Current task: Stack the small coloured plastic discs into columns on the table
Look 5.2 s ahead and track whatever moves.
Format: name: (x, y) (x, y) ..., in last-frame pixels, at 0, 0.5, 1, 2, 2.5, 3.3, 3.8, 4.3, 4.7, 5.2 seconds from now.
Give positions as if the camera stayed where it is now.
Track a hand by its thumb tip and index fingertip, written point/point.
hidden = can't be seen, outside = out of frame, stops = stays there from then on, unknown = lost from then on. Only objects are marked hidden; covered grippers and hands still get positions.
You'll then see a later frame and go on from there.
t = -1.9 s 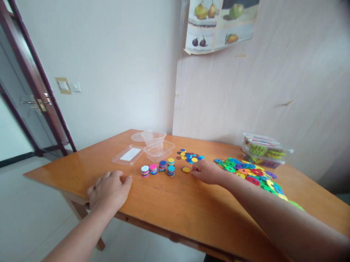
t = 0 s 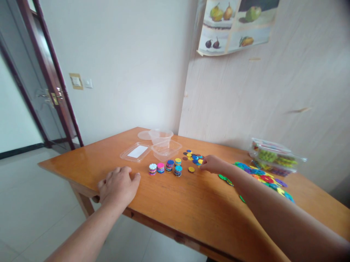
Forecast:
small yellow disc: (201, 161) (202, 160) (204, 158) (191, 168) (191, 169) hidden hidden hidden hidden hidden
small yellow disc: hidden hidden (200, 161) (200, 162) (200, 162) (191, 167) (192, 168) (192, 168) (192, 168) hidden
small dark blue disc: hidden hidden hidden hidden (195, 162) (195, 162) (195, 162) (194, 161) (195, 164) (191, 168)
right hand: (201, 168)/(205, 171) (194, 165)/(197, 168) (202, 164)/(200, 161) (194, 173)/(190, 168) (202, 162)/(201, 161) (194, 170)/(193, 166) (196, 162)/(197, 162) (195, 162)/(198, 162) (195, 162)/(198, 164) (196, 168)/(200, 171)

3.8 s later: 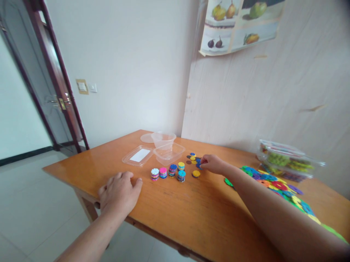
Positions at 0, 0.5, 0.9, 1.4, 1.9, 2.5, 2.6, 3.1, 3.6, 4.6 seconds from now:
small dark blue disc: (199, 165) (198, 164) (199, 168) (196, 173) (196, 173) (196, 173) (196, 173) (196, 173) hidden hidden
small light blue disc: hidden hidden hidden hidden (215, 169) (214, 168) (214, 168) (211, 164) (196, 172) (196, 172)
right hand: (201, 166)/(202, 166) (200, 166)/(202, 166) (199, 166)/(203, 168) (200, 172)/(204, 176) (212, 162)/(213, 165) (216, 170)/(217, 170) (215, 170)/(217, 170) (212, 166)/(214, 169) (200, 169)/(205, 171) (202, 165)/(204, 168)

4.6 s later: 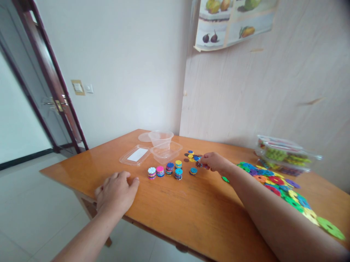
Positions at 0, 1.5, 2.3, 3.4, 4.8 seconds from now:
small brown disc: (200, 165) (193, 171) hidden hidden hidden
small light blue disc: hidden hidden (200, 165) (195, 169) (194, 169)
right hand: (200, 162)/(201, 166) (198, 165)/(200, 166) (200, 167)/(203, 169) (191, 165)/(199, 168) unknown

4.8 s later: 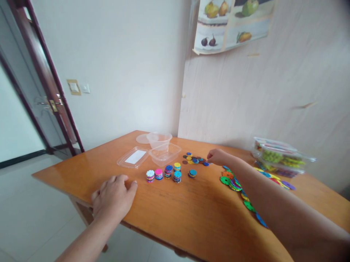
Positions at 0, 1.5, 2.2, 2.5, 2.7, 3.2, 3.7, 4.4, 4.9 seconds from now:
small dark blue disc: (206, 164) (202, 166) (193, 172) (193, 171) (193, 171) (192, 172) (192, 172) hidden hidden
small brown disc: hidden hidden hidden hidden hidden (205, 166) (204, 166) (193, 171) (192, 171)

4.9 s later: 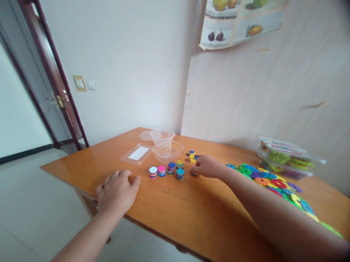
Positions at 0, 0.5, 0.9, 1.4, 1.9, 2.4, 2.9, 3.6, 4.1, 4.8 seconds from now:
small light blue disc: hidden (212, 160) (212, 161) (198, 165) (195, 168) (195, 168) (195, 168) hidden hidden hidden
small dark blue disc: hidden hidden hidden hidden (198, 158) (197, 157) (197, 161) (196, 167) stops
right hand: (193, 169)/(199, 174) (215, 160)/(215, 160) (212, 163)/(216, 164) (199, 167)/(202, 167) (205, 158)/(205, 159) (198, 161)/(199, 160) (198, 164)/(197, 161) (195, 174)/(195, 171) (204, 173)/(205, 172) (206, 196)/(209, 202)

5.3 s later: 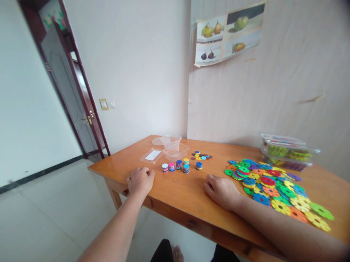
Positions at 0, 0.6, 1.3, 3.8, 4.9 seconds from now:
left hand: (151, 172)/(150, 174) (151, 171)/(149, 173) (151, 171)/(149, 173) (151, 171)/(149, 172) (150, 143)/(150, 144)
right hand: (207, 184)/(210, 188) (207, 184)/(210, 187) (206, 183)/(207, 184) (217, 130)/(186, 148) (210, 144)/(210, 146)

